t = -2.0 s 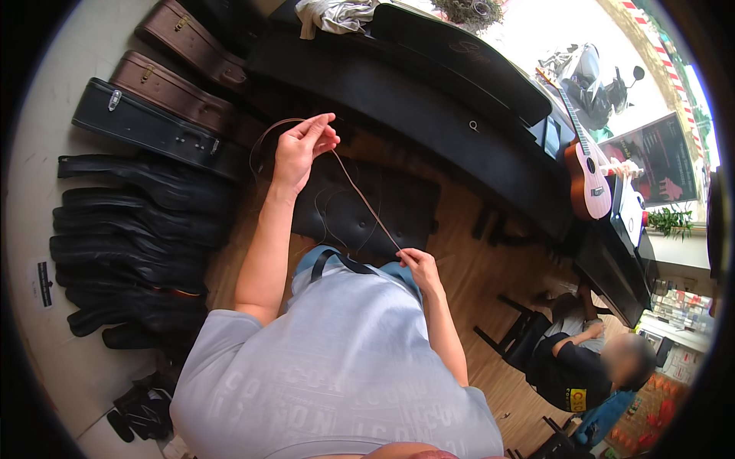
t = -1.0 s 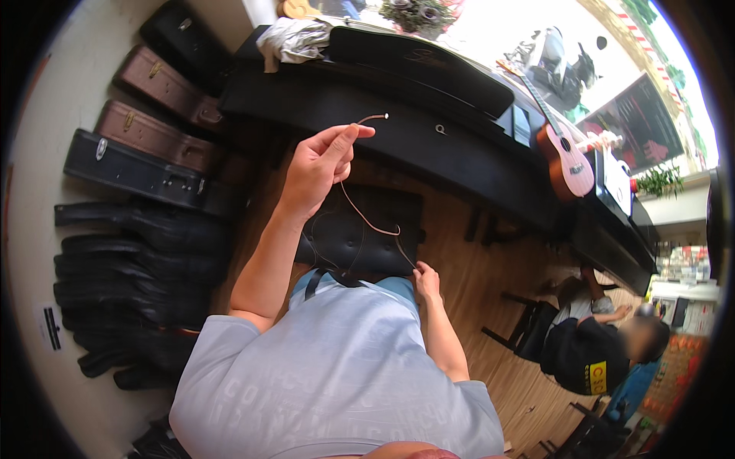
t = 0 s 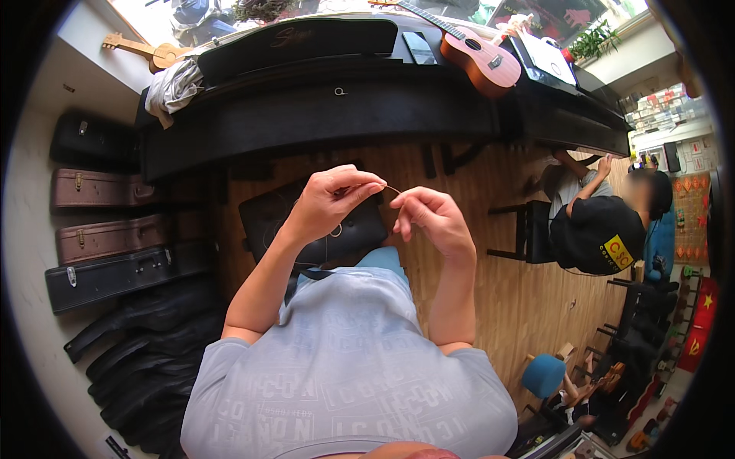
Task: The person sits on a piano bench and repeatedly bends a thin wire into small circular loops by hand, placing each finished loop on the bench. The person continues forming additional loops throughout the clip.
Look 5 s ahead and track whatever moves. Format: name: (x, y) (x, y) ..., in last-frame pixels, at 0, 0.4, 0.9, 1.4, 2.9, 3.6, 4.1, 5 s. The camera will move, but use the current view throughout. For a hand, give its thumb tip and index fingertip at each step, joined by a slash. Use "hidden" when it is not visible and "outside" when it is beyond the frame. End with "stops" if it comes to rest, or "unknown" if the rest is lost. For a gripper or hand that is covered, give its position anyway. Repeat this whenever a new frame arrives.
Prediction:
copper-colored guitar string: (345, 218) (372, 204) (385, 204) (374, 204) (361, 199) (339, 246) (363, 179) (337, 250)
left hand: (376, 190)/(380, 183) (372, 186)/(377, 176) (374, 215)/(376, 207) (350, 222)/(351, 218) (354, 216)/(354, 210) (341, 246)/(349, 234) (323, 182)/(327, 173) (333, 229)/(337, 220)
right hand: (408, 199)/(392, 206) (429, 196)/(407, 188) (392, 197)/(385, 177) (402, 197)/(391, 188) (364, 209)/(354, 204) (356, 256)/(340, 258) (401, 201)/(376, 200) (355, 243)/(342, 250)

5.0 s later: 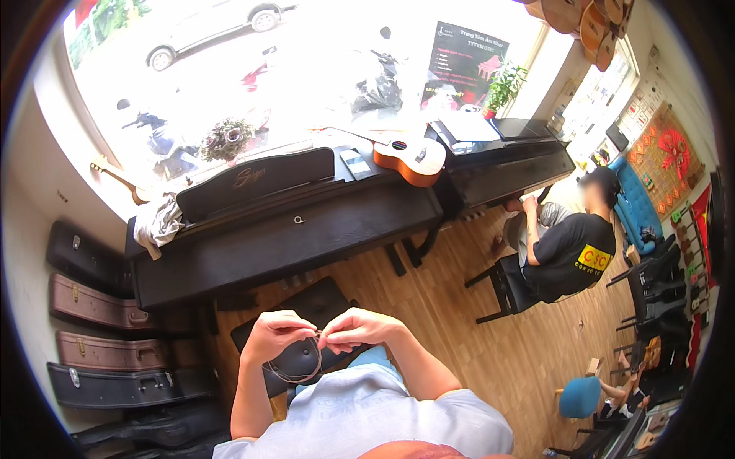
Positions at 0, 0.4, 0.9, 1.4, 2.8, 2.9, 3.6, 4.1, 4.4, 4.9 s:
copper-colored guitar string: (317, 348) (325, 316) (317, 325) (318, 336) (314, 330) (315, 330) (305, 319) stops
left hand: (311, 333)/(312, 326) (321, 319)/(323, 311) (318, 333)/(317, 328) (307, 341)/(312, 339) (305, 323)/(309, 328) (305, 323)/(309, 328) (295, 319)/(297, 318) stops
right hand: (329, 339)/(322, 348) (330, 300)/(318, 300) (325, 328)/(321, 326) (336, 331)/(334, 342) (315, 321)/(313, 321) (316, 321)/(314, 320) (314, 325)/(308, 318) stops

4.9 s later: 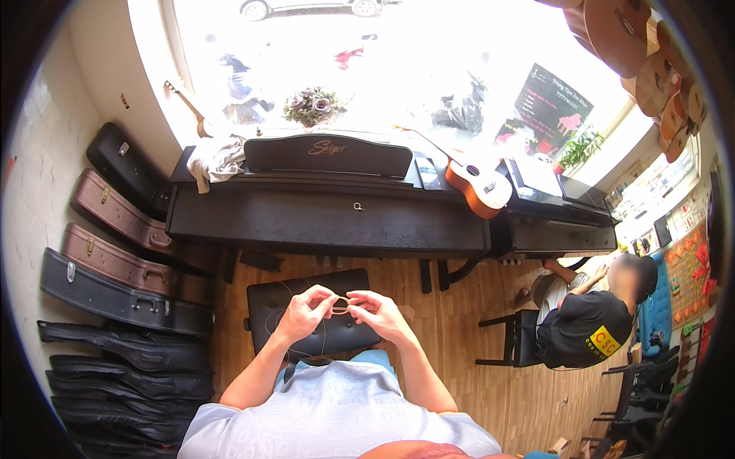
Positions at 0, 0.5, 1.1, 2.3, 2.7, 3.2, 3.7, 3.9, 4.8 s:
copper-colored guitar string: (340, 305) (340, 307) (348, 302) (340, 292) (342, 298) (320, 282) (337, 273) (344, 276) (327, 289)
left hand: (333, 300)/(335, 300) (334, 297)/(338, 295) (339, 295)/(343, 294) (329, 288)/(333, 283) (329, 288)/(336, 286) (301, 273)/(309, 272) (321, 259)/(332, 261) (330, 264)/(339, 265) (317, 282)/(322, 284)
right hand: (351, 307)/(348, 299) (354, 317)/(346, 311) (355, 303)/(355, 301) (356, 298)/(351, 306) (367, 292)/(356, 292) (458, 265)/(442, 256) (374, 273)/(368, 268) (361, 279)/(355, 271) (431, 255)/(406, 251)

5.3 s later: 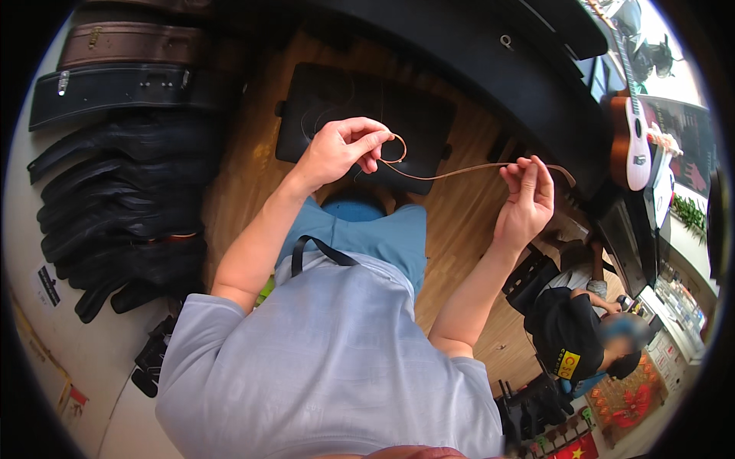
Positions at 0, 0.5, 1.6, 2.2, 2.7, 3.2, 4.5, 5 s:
copper-colored guitar string: (393, 155) (380, 165) (368, 212) (372, 199) (363, 205) (358, 202) (363, 207) (367, 189)
left hand: (383, 134)/(391, 138) (376, 152)/(381, 154) (367, 202)/(369, 201) (369, 198)/(372, 194) (363, 199)/(367, 196) (363, 199)/(366, 197) (368, 202)/(372, 198) (371, 185)/(374, 181)
right hand: (532, 167)/(530, 154) (401, 166)/(399, 160) (444, 214)/(444, 200) (388, 198)/(387, 193) (371, 204)/(370, 198) (365, 204)/(367, 196) (400, 189)/(400, 189) (401, 182)/(411, 165)

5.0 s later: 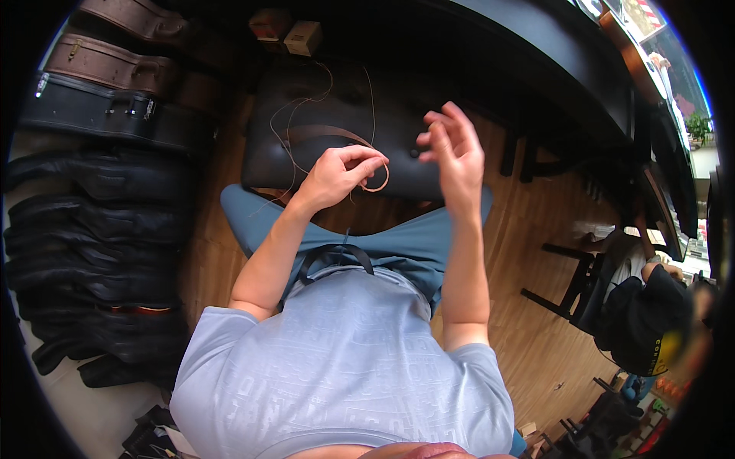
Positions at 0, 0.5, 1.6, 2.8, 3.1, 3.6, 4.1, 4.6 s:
copper-colored guitar string: (374, 174) (394, 163) (392, 171) (392, 166) (389, 167) (415, 155) (365, 139) (367, 151)
left hand: (379, 161)/(383, 161) (374, 186)/(375, 182) (347, 123)/(355, 121) (383, 160)/(397, 154) (391, 179)/(396, 155) (385, 218)/(394, 203) (359, 143)/(367, 141) (355, 154)/(351, 130)
right hand: (428, 129)/(435, 108) (409, 161)/(406, 157) (409, 165)/(403, 164) (408, 166)/(405, 166) (402, 170)/(402, 168) (430, 156)/(429, 153) (377, 189)/(379, 187) (436, 159)/(421, 146)

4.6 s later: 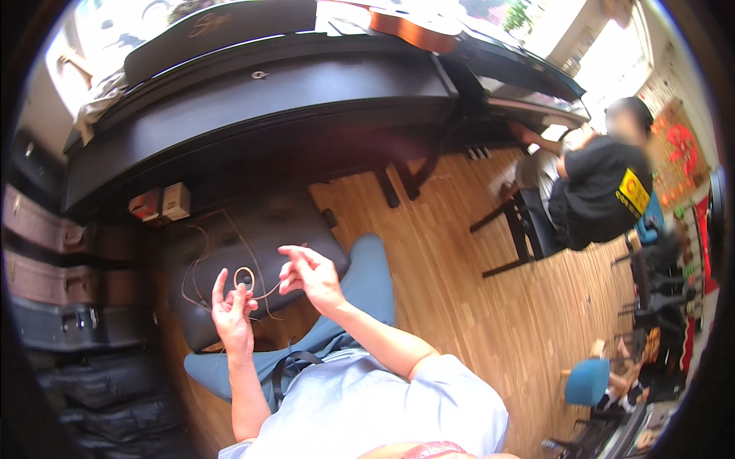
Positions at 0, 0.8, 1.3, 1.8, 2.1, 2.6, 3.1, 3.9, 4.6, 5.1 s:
copper-colored guitar string: (246, 281) (268, 295) (263, 285) (259, 291) (269, 299) (268, 293) (273, 295) (271, 306) (286, 290) (289, 298)
left hand: (240, 287)/(230, 272) (265, 294)/(258, 276) (255, 287)/(252, 277) (246, 283)/(251, 278) (260, 286)/(263, 281) (262, 283)/(265, 281) (267, 288)/(271, 285) (264, 287)/(273, 288) (278, 283)/(279, 278) (278, 291)/(280, 286)
right hand: (291, 255)/(279, 252) (273, 287)/(262, 280) (296, 250)/(283, 252) (284, 269)/(278, 272) (275, 290)/(267, 289) (272, 291)/(271, 282) (284, 275)/(285, 275) (277, 291)/(272, 294) (284, 266)/(285, 265) (293, 290)/(290, 288)

